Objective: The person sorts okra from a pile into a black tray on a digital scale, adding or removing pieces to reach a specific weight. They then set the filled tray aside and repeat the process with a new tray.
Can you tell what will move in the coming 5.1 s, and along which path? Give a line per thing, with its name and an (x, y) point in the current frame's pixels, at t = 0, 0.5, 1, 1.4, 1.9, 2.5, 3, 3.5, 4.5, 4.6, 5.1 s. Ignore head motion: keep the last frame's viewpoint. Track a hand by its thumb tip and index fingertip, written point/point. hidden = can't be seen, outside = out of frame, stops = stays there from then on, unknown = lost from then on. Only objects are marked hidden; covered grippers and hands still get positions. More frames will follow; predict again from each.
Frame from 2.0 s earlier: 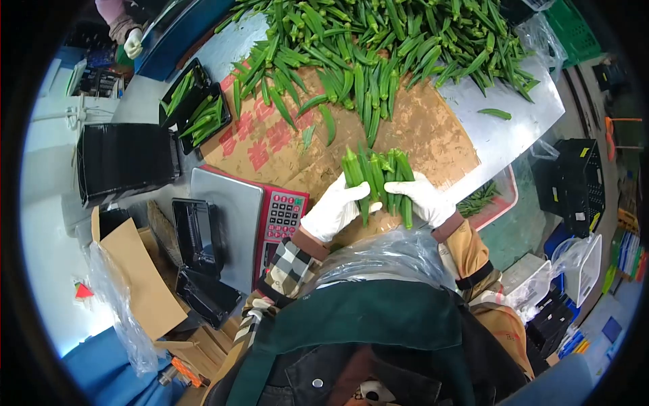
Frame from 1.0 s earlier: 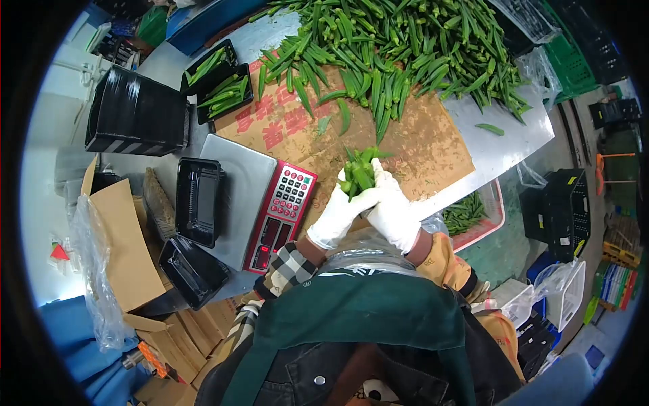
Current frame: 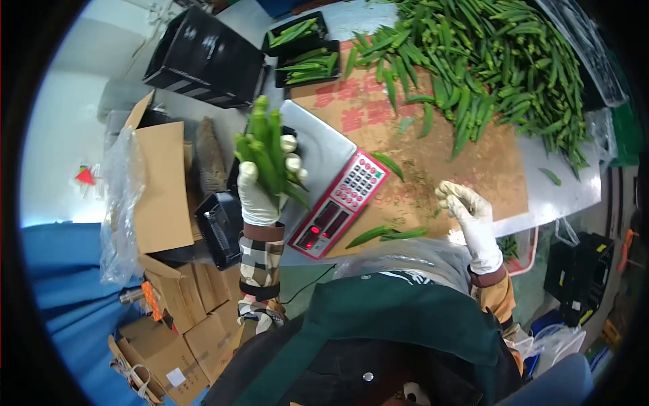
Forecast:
bunch of green okra: (266, 152) (371, 184) (322, 180) (262, 158) stops
green okra pod: hidden (391, 171) (454, 171) (475, 198) (466, 202) (472, 204) (422, 230) (434, 218) (444, 221) (466, 228) hidden
green okra pod: (369, 235) (369, 235) (369, 235) (369, 235) (371, 230) (404, 195) (439, 157) (408, 201) hidden hidden hidden
curved green okra pod: (388, 164) (388, 164) (388, 164) (388, 164) (388, 164) (409, 172) hidden hidden hidden hidden hidden
green okra pod: (404, 233) (404, 233) (404, 233) (404, 233) (404, 233) (404, 233) (403, 233) (418, 212) hidden hidden hidden
left hand: (246, 165)/(278, 131) (344, 187)/(390, 175) (298, 196)/(338, 152) (264, 158)/(245, 136) (364, 240)/(364, 234) (396, 161)/(397, 160) (428, 171)/(422, 161) (415, 220)/(405, 207) (234, 158)/(223, 153) (233, 165)/(222, 161) (240, 183)/(219, 181)
right hand: (448, 201)/(444, 185) (401, 175)/(397, 171) (479, 160)/(466, 143) (498, 188)/(489, 178) (488, 190)/(479, 180) (487, 194)/(480, 185) (423, 238)/(422, 224) (421, 226)/(421, 214) (435, 225)/(436, 213) (456, 231)/(458, 218) (482, 223)/(490, 208)

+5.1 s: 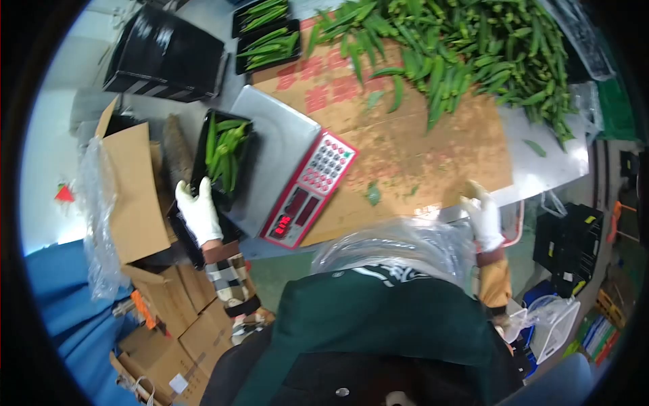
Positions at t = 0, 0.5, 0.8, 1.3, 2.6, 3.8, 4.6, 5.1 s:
black plastic tray: (223, 157) (273, 151) (275, 150) (277, 149) (272, 152) (265, 53) (260, 45) (260, 45)
black plastic tray: (186, 233) (186, 233) (186, 233) (186, 233) (186, 233) (186, 233) (199, 229) (168, 228)
bunch of green okra: (225, 150) (276, 151) (279, 150) (281, 149) (278, 151) (267, 55) (261, 43) (261, 43)
slender green okra pod: hidden (460, 92) (455, 91) (495, 149) hidden hidden hidden hidden
left hand: (204, 179)/(184, 179) (236, 171)/(215, 154) (238, 169)/(224, 159) (240, 172)/(231, 166) (238, 172)/(229, 164) (226, 83)/(232, 84) (205, 214)/(204, 219) (173, 225)/(173, 222)
right hand: (464, 200)/(472, 183) (450, 105)/(457, 102) (454, 101)/(452, 101) (498, 170)/(492, 163) (487, 106)/(489, 94) (410, 192)/(408, 184) (390, 189)/(388, 182) (405, 191)/(403, 183)

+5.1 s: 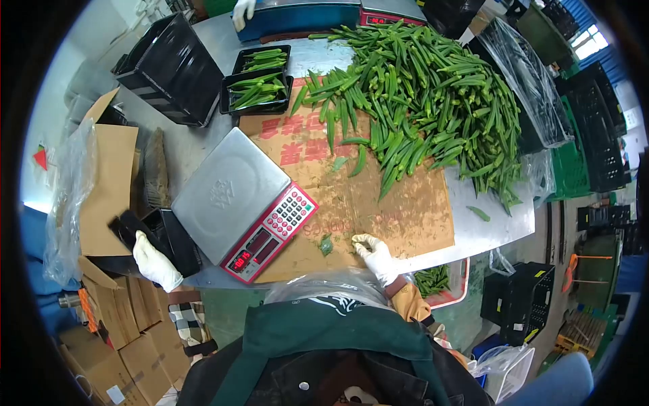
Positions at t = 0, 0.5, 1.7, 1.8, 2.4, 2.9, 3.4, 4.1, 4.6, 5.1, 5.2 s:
black plastic tray: (137, 235) (209, 200) (212, 187) stops
left hand: (145, 234)/(144, 231) (272, 190)/(266, 174) (345, 131)/(347, 128) (364, 103)/(366, 102) (396, 116)/(373, 87) (370, 203)/(383, 172) (370, 142)/(366, 125) (362, 186)/(370, 158) (348, 252)/(348, 224) (323, 247)/(322, 233) (323, 237)/(321, 221)
right hand: (354, 245)/(353, 239) (369, 192)/(374, 179) (442, 270)/(452, 254) (444, 235)/(453, 219) (424, 139)/(443, 135) (392, 217)/(400, 191) (438, 182)/(456, 169) (382, 196)/(384, 171) (391, 225)/(400, 208) (355, 227)/(366, 209) (359, 225)/(368, 210)

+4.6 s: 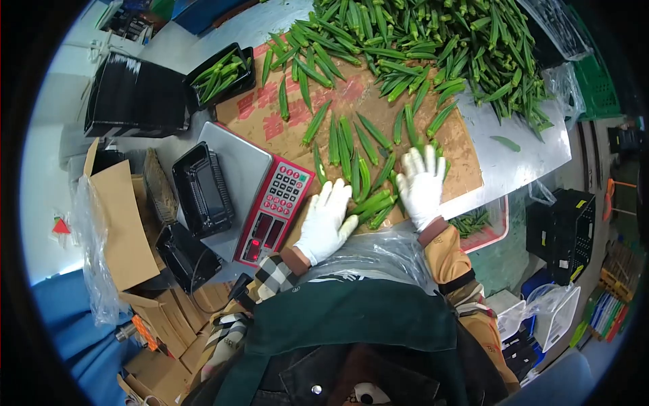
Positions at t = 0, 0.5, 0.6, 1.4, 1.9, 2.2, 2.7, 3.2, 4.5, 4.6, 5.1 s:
green okra pod: (383, 173) (389, 162) (389, 161) (477, 208) (487, 214) hidden hidden hidden hidden hidden hidden
bunch of green okra: hidden hidden hidden hidden hidden (366, 207) (327, 175) (316, 142) (350, 159) (362, 168) (323, 198)
small handful of green okra: hidden hidden hidden hidden hidden hidden (375, 217) (368, 211) (470, 178) (444, 163) (407, 156)
left hand: (353, 219)/(347, 188) (323, 221)/(320, 205) (318, 211)/(312, 194) (342, 161)/(332, 155) (362, 176)/(360, 175) (369, 208)/(362, 203) (327, 184)/(329, 176) (332, 150)/(330, 150) (361, 170)/(348, 161) (370, 178)/(353, 169) (334, 196)/(342, 199)
right hand: (400, 177)/(407, 154) (361, 186)/(369, 164) (363, 183)/(371, 164) (473, 222)/(469, 200) (484, 217)/(482, 202) (398, 165)/(411, 162) (479, 196)/(476, 194) (385, 213)/(375, 192) (458, 180)/(459, 170) (433, 171)/(434, 164) (401, 152)/(400, 147)

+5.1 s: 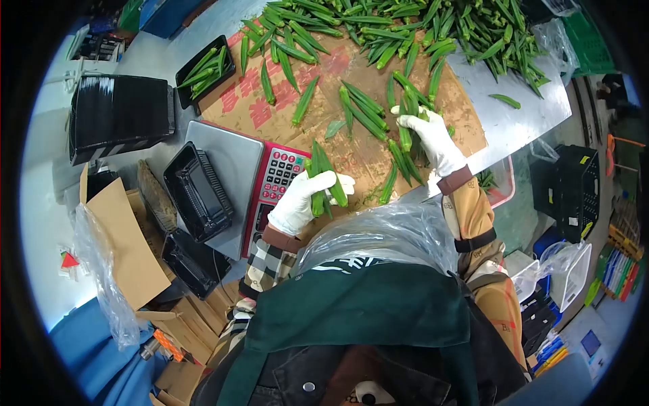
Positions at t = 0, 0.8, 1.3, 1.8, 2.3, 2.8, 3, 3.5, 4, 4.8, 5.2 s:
black plastic tray: (198, 192) (198, 192) (198, 192) (198, 192) (198, 192) (198, 192) (198, 192) (198, 192) (198, 192) (203, 181) (213, 178)
bunch of green okra: (323, 179) (332, 176) (328, 175) (400, 180) (350, 179) (361, 182) (327, 170) (193, 196) (193, 199) (200, 186) (209, 184)
small handful of green okra: (407, 122) (360, 122) (356, 94) (451, 129) (415, 170) (376, 179) (325, 171) hidden hidden hidden hidden
green okra pod: hidden hidden hidden hidden hidden hidden (408, 165) (408, 165) (408, 165) (408, 165) (392, 155)
left hand: (334, 175)/(343, 177) (345, 174)/(346, 172) (341, 171)/(343, 169) (402, 189)/(389, 175) (356, 183)/(368, 172) (341, 180)/(357, 169) (330, 179)/(327, 157) (162, 199)/(173, 181) (147, 244)/(150, 231) (197, 219)/(189, 205) (206, 214)/(198, 200)
right hand: (399, 120)/(397, 114) (370, 139)/(377, 117) (362, 109)/(374, 88) (437, 142)/(457, 128) (408, 180)/(399, 152) (368, 195)/(366, 156) (325, 204)/(344, 143) (182, 226)/(198, 162) (383, 170)/(377, 165) (423, 167)/(425, 166) (397, 181)/(397, 175)

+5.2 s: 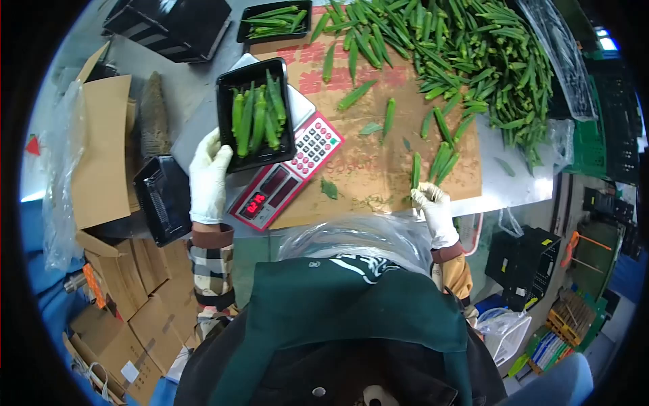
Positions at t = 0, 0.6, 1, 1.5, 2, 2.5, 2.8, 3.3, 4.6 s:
black plastic tray: (256, 114) (257, 113) (257, 112) (257, 112) (255, 115) (256, 116) (270, 72) (263, 17) (284, 8)
black plastic tray: (165, 199) (165, 199) (165, 199) (165, 199) (165, 199) (165, 199) (165, 199) (165, 199) (143, 139)
bunch of green okra: (258, 115) (257, 114) (258, 109) (258, 109) (257, 115) (258, 116) (271, 70) (264, 12) (284, 7)
green okra pod: (416, 171) (274, 131) (274, 127) (274, 127) (274, 118) (278, 122) (286, 63) hidden hidden
left hand: (227, 146)/(222, 129) (232, 145)/(228, 136) (190, 130)/(194, 126) (262, 135)/(262, 123) (297, 152)/(296, 138) (232, 142)/(226, 134) (243, 99)/(251, 102) (264, 21)/(268, 27) (161, 161)/(152, 154)
right hand: (413, 193)/(412, 189) (375, 186)/(374, 168) (397, 192)/(401, 196) (398, 192)/(400, 194) (398, 190)/(401, 194) (398, 190)/(403, 194) (399, 189)/(404, 196) (408, 194)/(408, 196) (432, 165)/(442, 165)

